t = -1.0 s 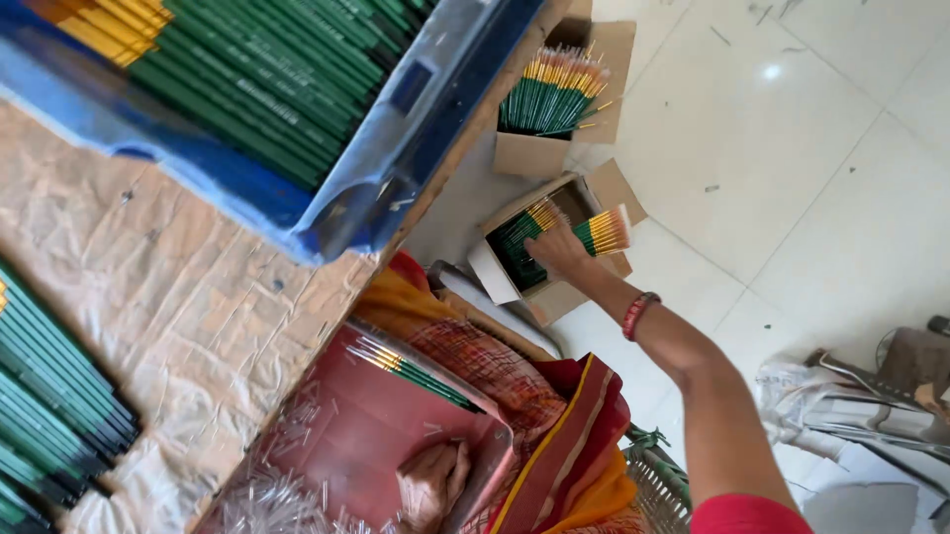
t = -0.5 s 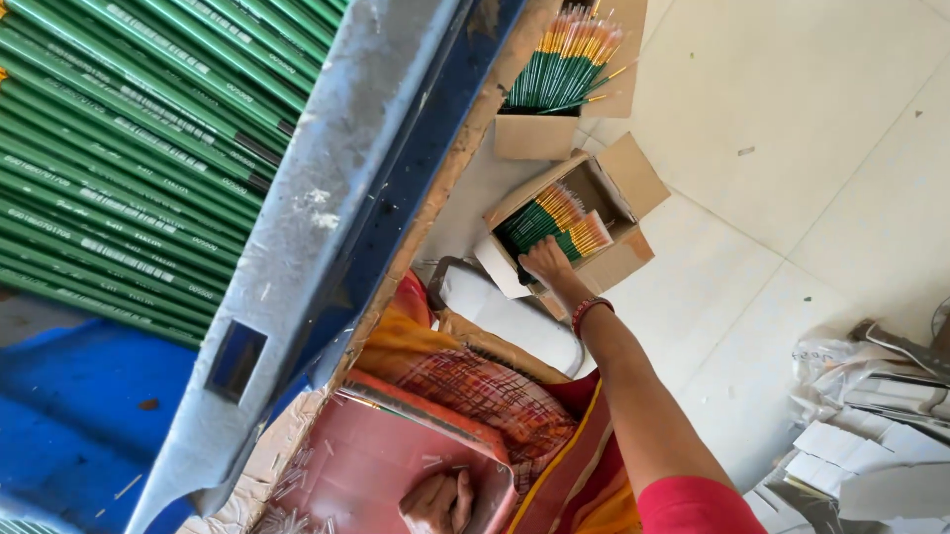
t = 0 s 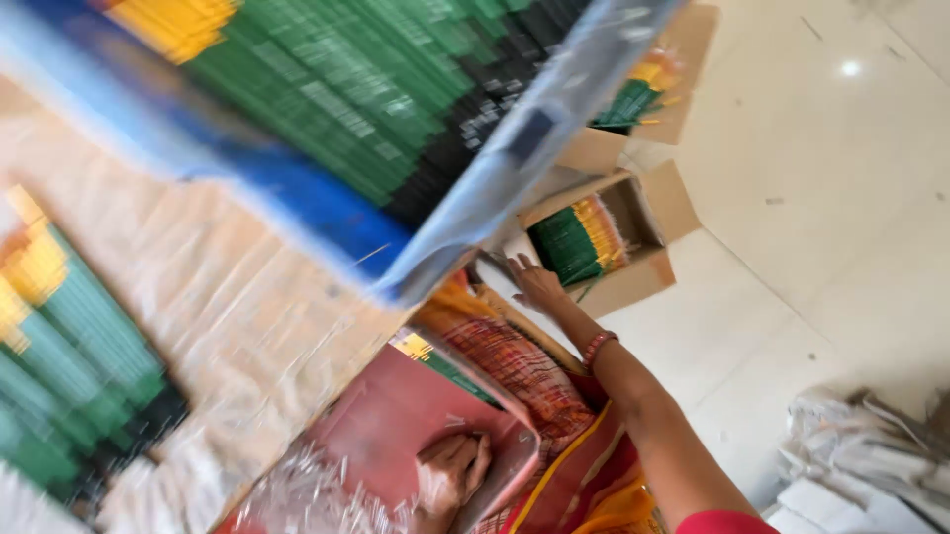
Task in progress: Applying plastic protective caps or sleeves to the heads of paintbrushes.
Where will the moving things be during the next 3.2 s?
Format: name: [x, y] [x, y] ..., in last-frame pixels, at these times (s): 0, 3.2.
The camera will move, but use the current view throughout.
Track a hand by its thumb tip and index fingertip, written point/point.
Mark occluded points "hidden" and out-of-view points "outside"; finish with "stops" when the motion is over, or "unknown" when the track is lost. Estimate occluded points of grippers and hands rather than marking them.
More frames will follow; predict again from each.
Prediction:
red plastic tray: [383, 460] [180, 467]
left hand: [482, 440]/[471, 456] outside
right hand: [515, 301]/[511, 258] [403, 277]/[415, 264]

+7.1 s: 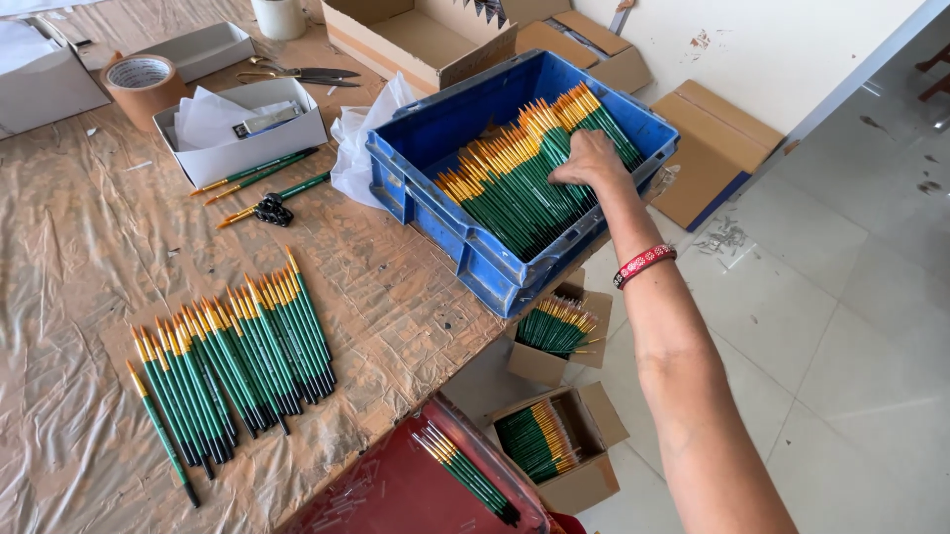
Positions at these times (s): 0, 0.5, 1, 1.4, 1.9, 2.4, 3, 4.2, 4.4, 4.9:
bundle of orange-tipped green paintbrushes: [555, 142] [534, 150] [523, 141] [436, 281] [432, 315] outside outside [541, 497] [540, 497] [536, 505]
single green paintbrush: hidden hidden hidden hidden hidden hidden outside [572, 521] [570, 521] [565, 528]
right hand: [552, 182]/[577, 162] [547, 181]/[558, 141] [505, 177]/[518, 146] [397, 310]/[407, 280] [391, 368]/[405, 369] outside outside [483, 525]/[498, 515] [482, 524]/[496, 515] [481, 522]/[494, 524]

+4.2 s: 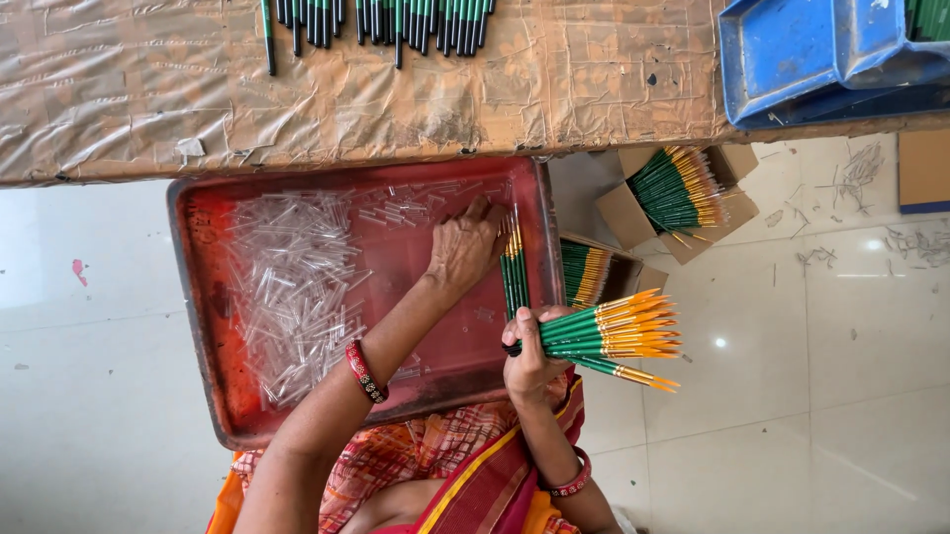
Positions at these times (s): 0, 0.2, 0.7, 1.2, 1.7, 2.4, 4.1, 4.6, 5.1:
bundle of orange-tipped green paintbrushes: [597, 331] [596, 330] [587, 333] [543, 343] [554, 369] [551, 362] hidden hidden hidden
single green paintbrush: [612, 369] [611, 368] [599, 369] [465, 370] [459, 392] [462, 392] hidden hidden hidden
clear plastic brush caps: hidden hidden [492, 241] [447, 304] [441, 306] [444, 314] hidden hidden hidden
left hand: [504, 231]/[497, 215] [500, 232]/[498, 221] [498, 247]/[491, 224] [445, 318]/[460, 294] [432, 311]/[458, 292] [437, 312]/[447, 298] unknown
right hand: [524, 311]/[544, 315] [524, 310]/[544, 313] [525, 309]/[535, 318] [472, 378]/[472, 361] [470, 393]/[476, 371] [471, 393]/[471, 364] unknown

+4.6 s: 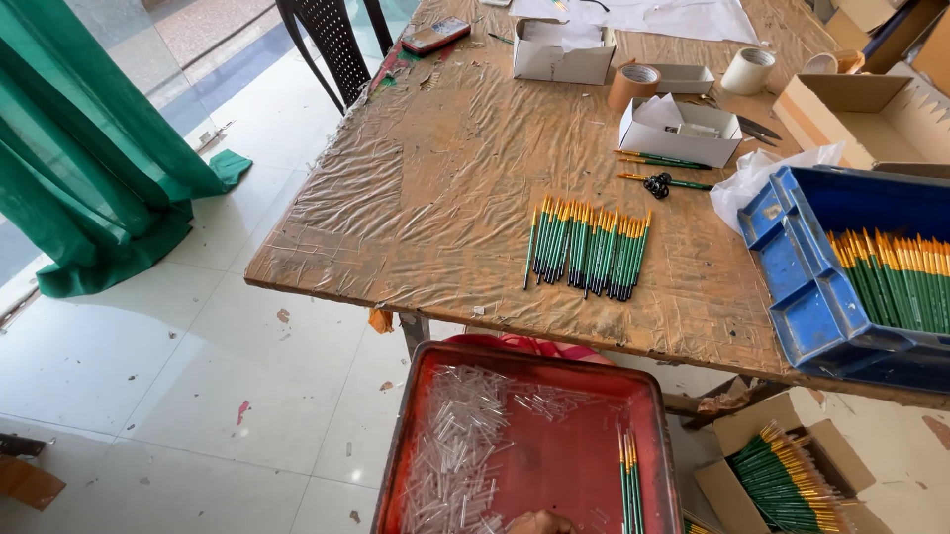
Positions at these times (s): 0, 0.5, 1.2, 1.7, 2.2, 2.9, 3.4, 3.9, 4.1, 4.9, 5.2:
clear plastic brush caps: hidden hidden [596, 497] [590, 494] [572, 497] hidden hidden hidden hidden hidden hidden

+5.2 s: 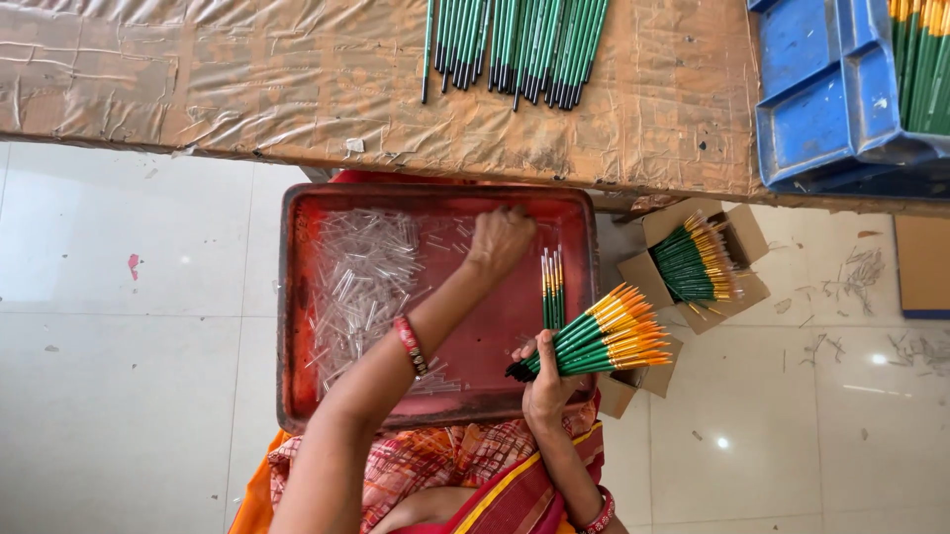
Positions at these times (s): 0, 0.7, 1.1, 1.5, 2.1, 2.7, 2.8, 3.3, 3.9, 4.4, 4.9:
bundle of orange-tipped green paintbrushes: [597, 338] [600, 340] [596, 341] [593, 343] [593, 345] [612, 347] [605, 341] [597, 362] [591, 360] [565, 355] [586, 330]
single green paintbrush: hidden hidden hidden hidden hidden [563, 317] [547, 315] [527, 321] [521, 326] [517, 328] [520, 313]
single green paintbrush: hidden hidden hidden hidden hidden [575, 313] [562, 313] [550, 323] [544, 325] [541, 339] [542, 323]
handful of clear plastic brush caps: hidden hidden [434, 217] [447, 222] [445, 224] [447, 236] [469, 247] [501, 247] [500, 257] [497, 271] [491, 267]
left hand: [505, 227]/[512, 227] [424, 254]/[426, 255] [420, 219]/[430, 212] [436, 224]/[438, 227] [438, 228]/[438, 231] [436, 244]/[435, 241] [477, 254]/[476, 245] [493, 244]/[510, 242] [485, 243]/[504, 242] [499, 273]/[506, 272] [496, 273]/[501, 257]
right hand: [544, 335]/[540, 339] [548, 336]/[545, 337] [543, 340]/[544, 340] [539, 344]/[538, 343] [541, 343]/[539, 343] [555, 342]/[560, 335] [547, 341]/[551, 329] [530, 353]/[539, 343] [524, 357]/[529, 348] [521, 351]/[523, 356] [537, 339]/[544, 332]

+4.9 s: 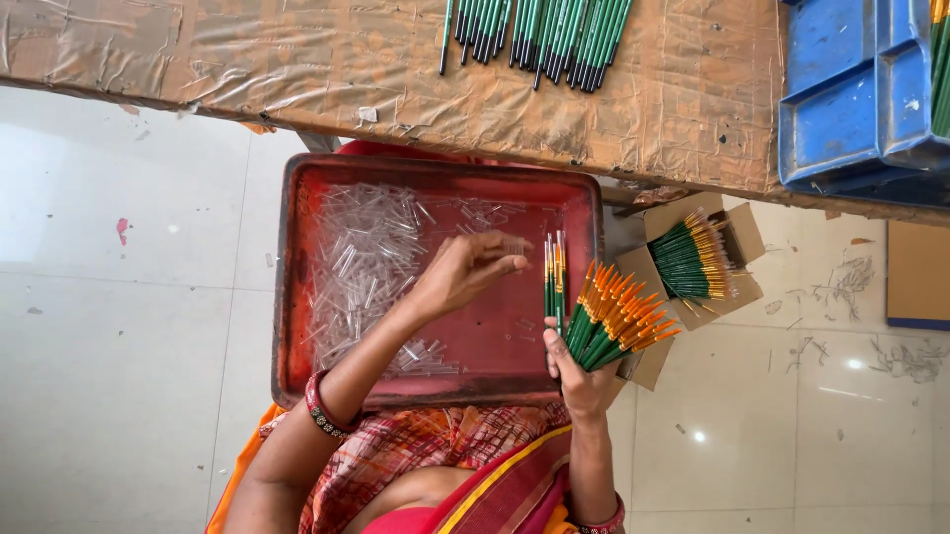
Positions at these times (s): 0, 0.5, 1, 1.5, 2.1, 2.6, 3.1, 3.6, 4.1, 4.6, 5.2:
bundle of orange-tipped green paintbrushes: [606, 325] [585, 339] [595, 309] [597, 342] [586, 304] [606, 327] [566, 320] [623, 304] [651, 311] [588, 321] [585, 313]
single green paintbrush: [560, 314] [535, 322] [531, 308] [531, 308] hidden hidden hidden hidden hidden hidden hidden
single green paintbrush: hidden hidden hidden [536, 332] [527, 316] [527, 316] [527, 316] [527, 316] [543, 302] hidden hidden
handful of clear plastic brush caps: [515, 254] [518, 262] [491, 272] [515, 248] [505, 271] [530, 246] [527, 262] hidden hidden hidden hidden
left hand: [521, 260]/[526, 245] [515, 262]/[530, 265] [502, 280]/[496, 268] [501, 236]/[521, 235] [519, 278]/[515, 258] [517, 233]/[537, 231] [531, 262]/[531, 269] [527, 326]/[507, 312] [507, 316]/[505, 316] [488, 254]/[484, 260] [446, 227]/[451, 222]
right hand: [555, 331]/[562, 324] [530, 351]/[537, 339] [560, 322]/[569, 327] [539, 352]/[551, 340] [567, 315]/[580, 319] [548, 337]/[558, 339] [549, 330]/[556, 333] [600, 317]/[604, 327] [600, 312]/[600, 317] [547, 329]/[546, 334] [546, 321]/[541, 331]

